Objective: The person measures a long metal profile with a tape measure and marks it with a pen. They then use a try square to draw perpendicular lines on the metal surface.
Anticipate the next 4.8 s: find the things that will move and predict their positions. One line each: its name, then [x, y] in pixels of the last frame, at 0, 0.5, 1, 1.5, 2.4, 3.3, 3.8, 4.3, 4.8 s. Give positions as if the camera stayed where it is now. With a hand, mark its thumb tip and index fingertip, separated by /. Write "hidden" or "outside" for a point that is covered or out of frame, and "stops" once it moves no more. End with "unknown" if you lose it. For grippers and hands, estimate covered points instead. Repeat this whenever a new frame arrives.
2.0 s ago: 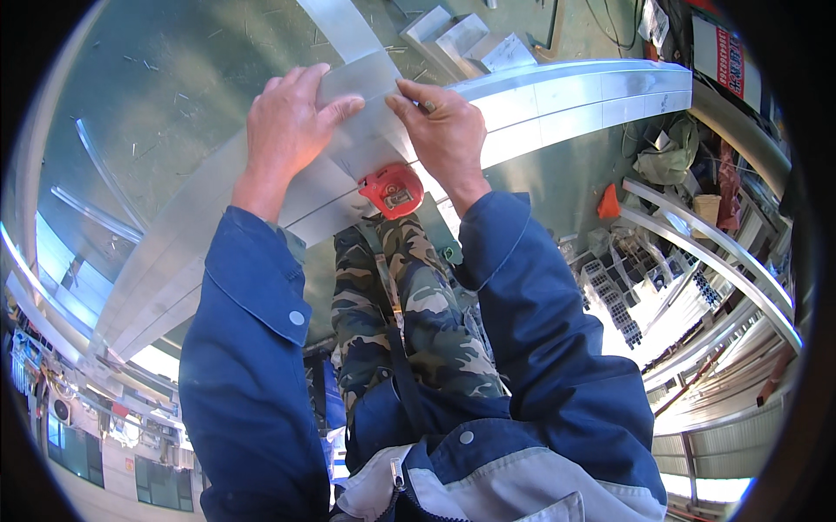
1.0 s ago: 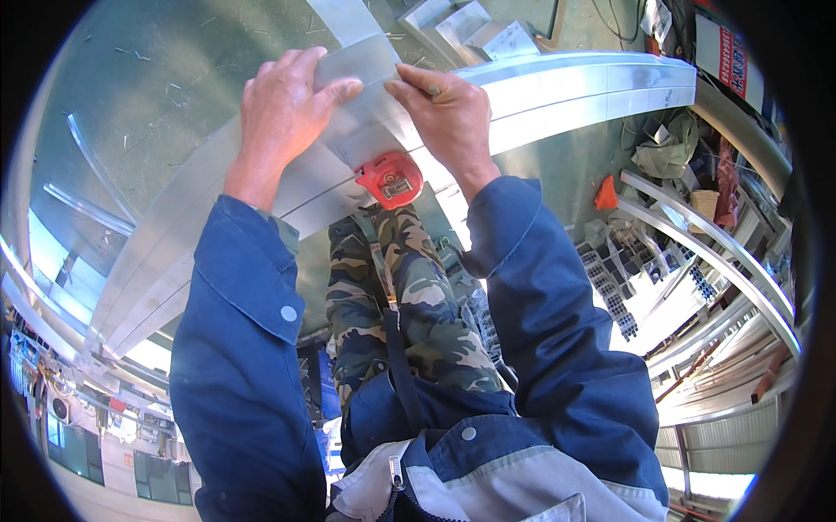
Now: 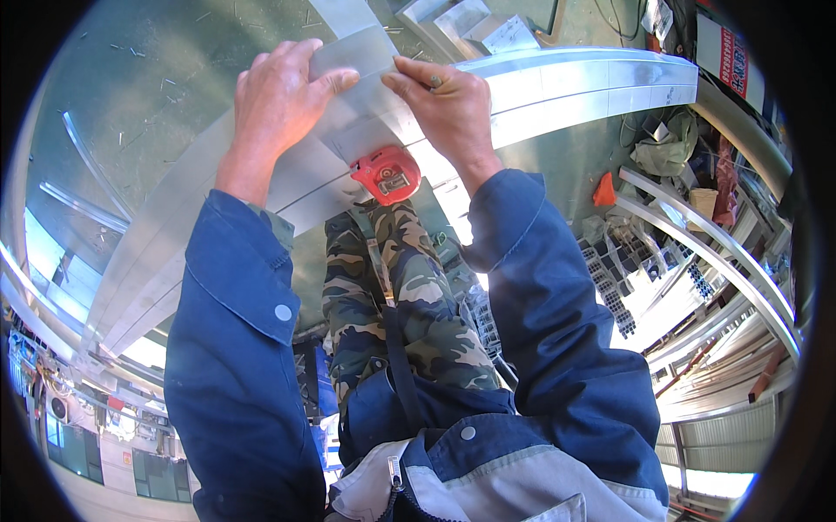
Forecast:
red tape measure: [388, 174] [388, 174] [388, 174] [388, 174] [388, 174] [348, 194] [337, 197] [312, 197] [270, 189]
thin metal marking pen: [427, 81] [428, 77] [429, 76] [428, 74] [431, 80] hidden hidden hidden [446, 74]
left hand: [351, 76]/[315, 45] [351, 77]/[314, 44] [351, 78]/[313, 46] [355, 79]/[313, 45] [288, 70]/[275, 45] [371, 200]/[351, 173] [370, 193]/[343, 161] [334, 190]/[326, 160] [281, 172]/[278, 149]
right hand: [384, 78]/[396, 62] [386, 80]/[401, 61] [384, 79]/[399, 63] [384, 76]/[395, 61] [384, 82]/[402, 51] [360, 180]/[367, 193] [362, 174]/[364, 169] [381, 151]/[385, 144] [410, 83]/[415, 76]

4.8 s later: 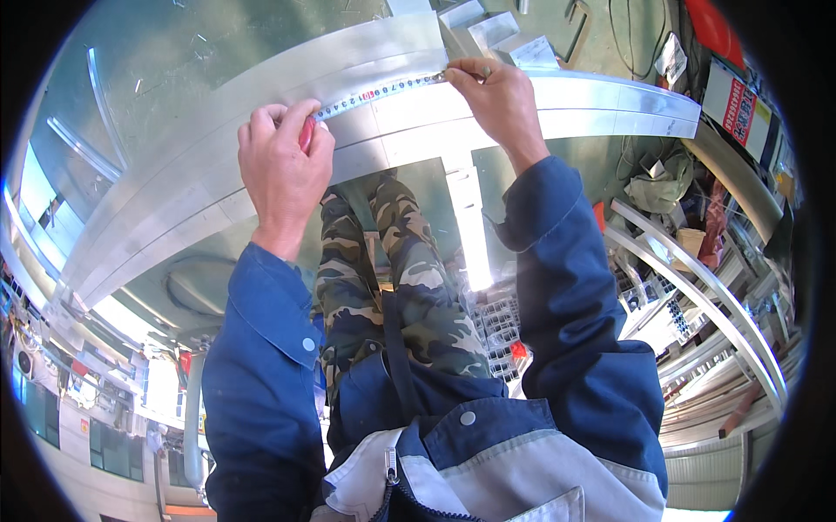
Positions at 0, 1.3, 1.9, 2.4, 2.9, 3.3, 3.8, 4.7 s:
red tape measure: [308, 132] [368, 144] [185, 311] [134, 228] [119, 266] stops
triangular metal try square: hidden [79, 308] [79, 308] [79, 308] [79, 308] [81, 295] [83, 300] [78, 327]
left hand: [313, 127]/[316, 104] [393, 128]/[380, 123] [185, 267]/[207, 236] [235, 355]/[239, 349] [223, 372]/[226, 365] [230, 382]/[234, 376] [117, 335]/[105, 333] [136, 333]/[137, 315]
right hand: [448, 73]/[452, 70] [454, 109]/[463, 78] [210, 254]/[214, 232] [155, 173]/[158, 158] [123, 249]/[112, 239] [106, 261]/[98, 257] [113, 267]/[107, 265] [113, 319]/[109, 311]

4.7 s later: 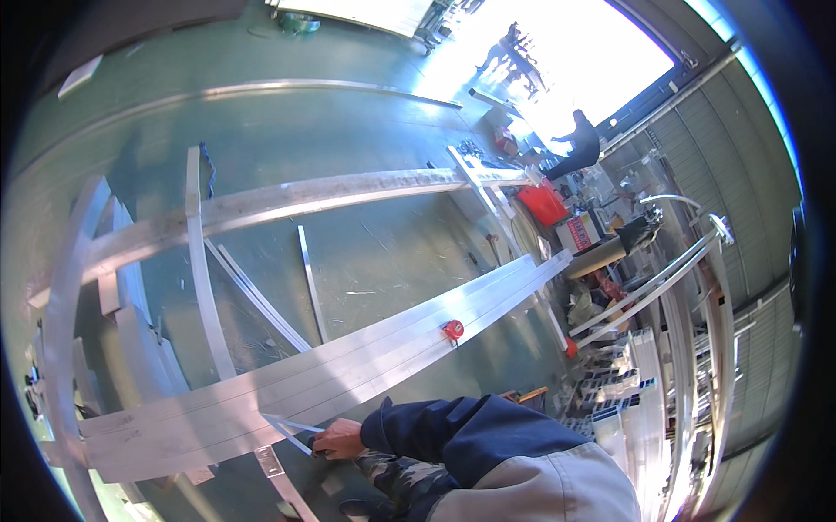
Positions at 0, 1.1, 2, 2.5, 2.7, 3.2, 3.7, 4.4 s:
triangular metal try square: [295, 432] outside outside outside outside hidden outside [127, 497]
left hand: [313, 518]/[292, 510] outside/[297, 514] outside outside outside outside outside [168, 502]/[160, 484]
right hand: [328, 459]/[320, 450] outside outside/[310, 517] outside outside outside [145, 481]/[143, 468] [160, 402]/[160, 398]

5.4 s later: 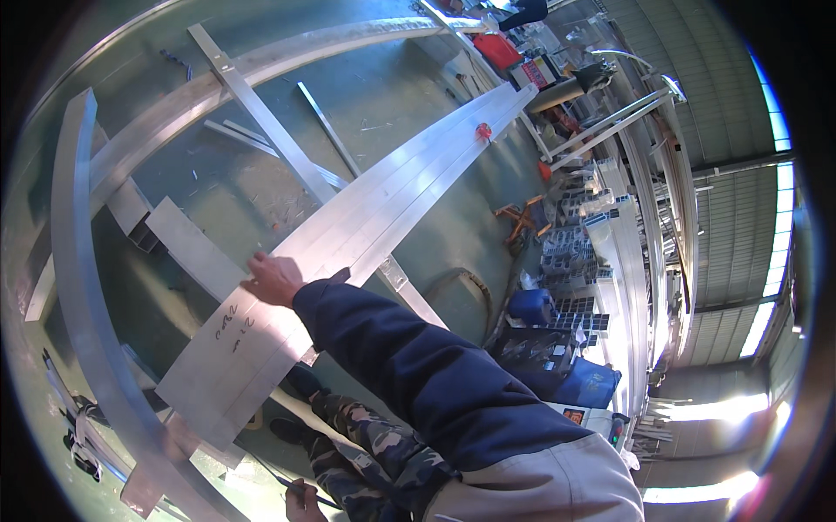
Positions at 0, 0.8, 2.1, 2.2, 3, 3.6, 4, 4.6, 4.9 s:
thin metal marking pen: hidden hidden [268, 363] hidden hidden hidden hidden hidden [218, 332]
triangular metal try square: [281, 480] [306, 505] [198, 361] [172, 353] [199, 372] [194, 371] [181, 375] [167, 381] [188, 342]
shorter aluminium square tube: [85, 313] [85, 313] [85, 313] [85, 313] [85, 313] [127, 404] [111, 411] [124, 428] [124, 428]
left hand: [310, 487]/[303, 481] [318, 507]/[313, 503] [229, 379]/[219, 367] [202, 386]/[197, 370] [161, 349]/[162, 340] [145, 422]/[104, 403] [131, 425]/[97, 408] [131, 392]/[120, 365] [121, 347]/[115, 316]
right hand: [242, 284]/[255, 274] [319, 213]/[328, 206] [260, 381]/[235, 361] [252, 363]/[227, 338] [236, 374]/[215, 347] [225, 366]/[211, 339] [215, 366]/[205, 343] [202, 399]/[191, 384] [201, 345]/[203, 333]

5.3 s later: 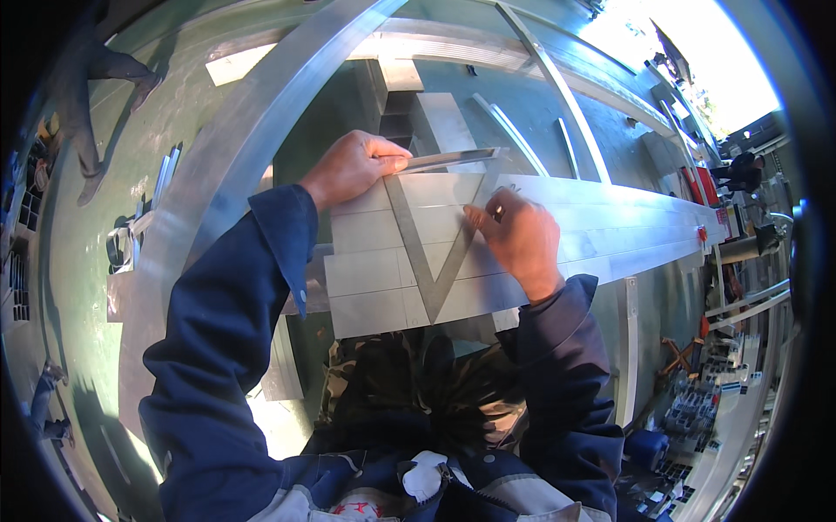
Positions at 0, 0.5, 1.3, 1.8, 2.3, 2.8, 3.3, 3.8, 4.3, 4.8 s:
thin metal marking pen: [498, 211] [481, 174] [484, 175] [484, 175] [486, 176] [486, 176] [486, 177] [486, 134] [467, 157] [456, 144]
left hand: [397, 161]/[403, 159] [404, 159]/[411, 156] [401, 155]/[400, 154] [402, 156]/[402, 156] [402, 157]/[401, 155] [400, 157]/[400, 155] [402, 160]/[402, 157] [404, 162]/[404, 156] [409, 162]/[407, 159] [399, 163]/[393, 136]
right hand: [474, 213]/[494, 209] [466, 173]/[470, 154] [473, 171]/[474, 154] [472, 168]/[473, 154] [474, 169]/[474, 155] [473, 169]/[473, 157] [473, 169]/[474, 156] [503, 135]/[482, 135] [444, 161]/[446, 146] [449, 172]/[448, 157]

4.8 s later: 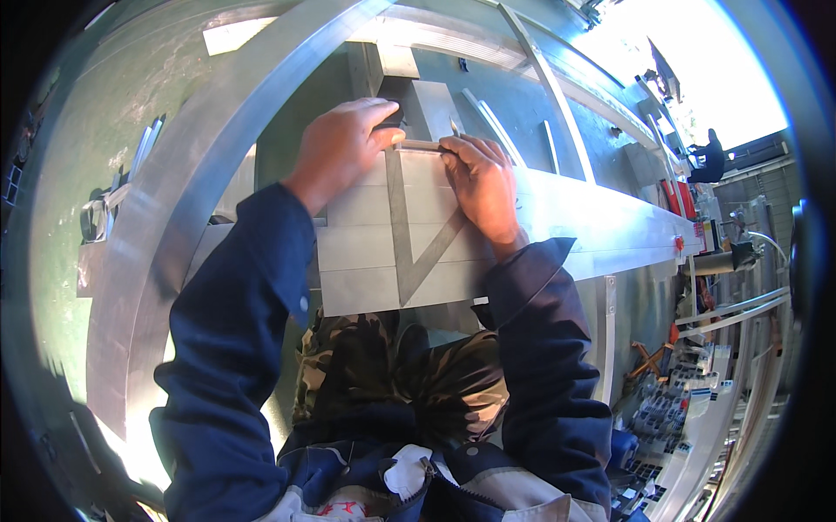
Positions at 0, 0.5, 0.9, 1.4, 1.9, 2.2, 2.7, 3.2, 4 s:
thin metal marking pen: [457, 132] [458, 132] [471, 142] [423, 137] [407, 132] [403, 135] [414, 164] [416, 192] [466, 205]
triangular metal try square: [423, 209] [421, 201] [425, 201] [427, 205] [428, 206] [428, 208] [429, 198] [428, 189] [429, 188]
left hand: [400, 144]/[396, 117] [422, 320]/[430, 267] [416, 304]/[429, 267] [419, 309]/[431, 270] [419, 310]/[431, 271] [419, 310]/[431, 270] [417, 310]/[431, 270] [417, 306]/[430, 272] [412, 316]/[427, 273]
right hand: [448, 158]/[447, 143] [449, 159]/[449, 143] [449, 155]/[457, 119] [400, 144]/[402, 137] [388, 145]/[396, 137] [387, 147]/[394, 136] [394, 178]/[403, 176] [400, 213]/[407, 205] [440, 199]/[437, 190]

